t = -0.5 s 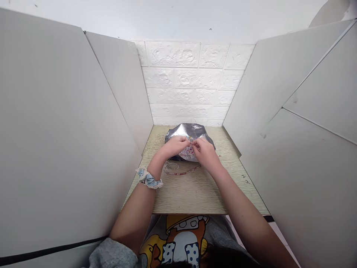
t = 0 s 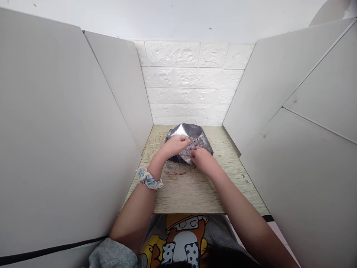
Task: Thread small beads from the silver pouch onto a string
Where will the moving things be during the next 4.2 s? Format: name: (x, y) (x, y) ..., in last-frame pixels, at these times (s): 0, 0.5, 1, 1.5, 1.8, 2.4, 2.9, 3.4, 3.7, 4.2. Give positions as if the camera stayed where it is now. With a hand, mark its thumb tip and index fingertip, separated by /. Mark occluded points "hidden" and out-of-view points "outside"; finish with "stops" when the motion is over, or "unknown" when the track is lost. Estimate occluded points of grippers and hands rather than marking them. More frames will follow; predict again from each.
right hand: (196, 158)/(194, 161) (193, 154)/(192, 156) (189, 156)/(192, 162) (188, 160)/(187, 162) (188, 160)/(188, 166) (194, 142)/(194, 141) stops

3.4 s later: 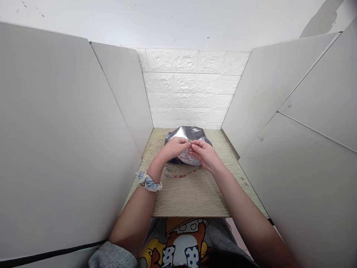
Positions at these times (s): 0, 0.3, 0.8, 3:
left hand: (192, 145)/(190, 151) (192, 144)/(190, 150) (192, 145)/(189, 151) (183, 132)/(183, 137)
right hand: (192, 145)/(192, 144) (193, 144)/(193, 143) (192, 145)/(192, 144) (195, 122)/(191, 123)

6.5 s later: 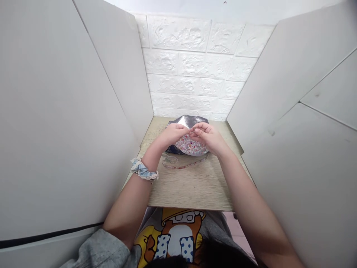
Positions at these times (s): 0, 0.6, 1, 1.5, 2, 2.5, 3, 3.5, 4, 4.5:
left hand: (193, 131)/(189, 137) (192, 130)/(191, 136) (192, 130)/(190, 136) (193, 129)/(188, 137) (193, 127)/(193, 136) (191, 123)/(197, 135) (193, 122)/(198, 137) (195, 126)/(198, 138) (192, 124)/(193, 133) (192, 128)/(196, 134)
right hand: (195, 130)/(194, 129) (195, 128)/(194, 128) (194, 128)/(194, 128) (192, 130)/(192, 129) (192, 132)/(193, 134) (199, 126)/(198, 127) (206, 121)/(204, 123) (206, 121)/(204, 124) (225, 115)/(224, 119) (232, 118)/(232, 120)

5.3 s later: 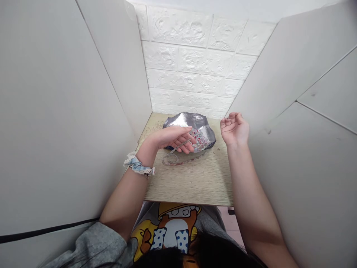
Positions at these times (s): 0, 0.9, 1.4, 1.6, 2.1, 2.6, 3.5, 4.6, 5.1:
left hand: (194, 128)/(196, 144) (196, 134)/(192, 149) (196, 132)/(196, 141) (197, 127)/(202, 134) (197, 127)/(193, 136) (189, 121)/(188, 128) (190, 122)/(188, 129) (190, 127)/(184, 134) (191, 128)/(185, 135)
right hand: (239, 112)/(237, 114) (252, 110)/(244, 116) (222, 119)/(219, 128) (211, 128)/(209, 131) (195, 126)/(195, 130) (191, 143)/(188, 146) (188, 138)/(188, 142) (189, 137)/(191, 142) (193, 127)/(192, 126)

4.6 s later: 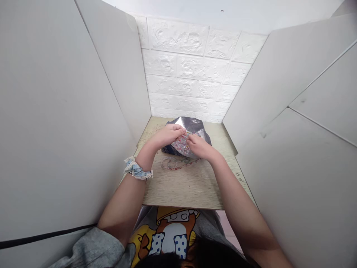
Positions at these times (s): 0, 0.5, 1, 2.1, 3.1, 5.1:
left hand: (188, 131)/(183, 138) (189, 132)/(184, 139) (190, 130)/(185, 138) (191, 129)/(188, 137) (186, 136)/(187, 141) (187, 130)/(194, 128)
right hand: (188, 140)/(189, 146) (191, 131)/(190, 130) (193, 129)/(190, 129) (192, 130)/(192, 129) (225, 117)/(225, 120) unknown

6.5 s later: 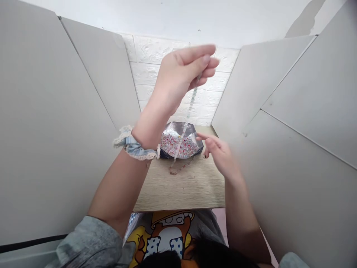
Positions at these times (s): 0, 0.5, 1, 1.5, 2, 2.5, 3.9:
beaded string: (181, 141) (193, 127) (195, 129) (197, 139) (199, 140) (193, 161) (237, 57)
left hand: (212, 60)/(215, 52) outside (161, 3)/outside outside outside (196, 119)/(193, 127) (178, 22)/(182, 41)
right hand: (205, 139)/(197, 133) (194, 160)/(196, 168) (227, 151)/(226, 163) (207, 156)/(209, 157) (213, 90)/(203, 95) (203, 122)/(200, 129) outside/(261, 6)

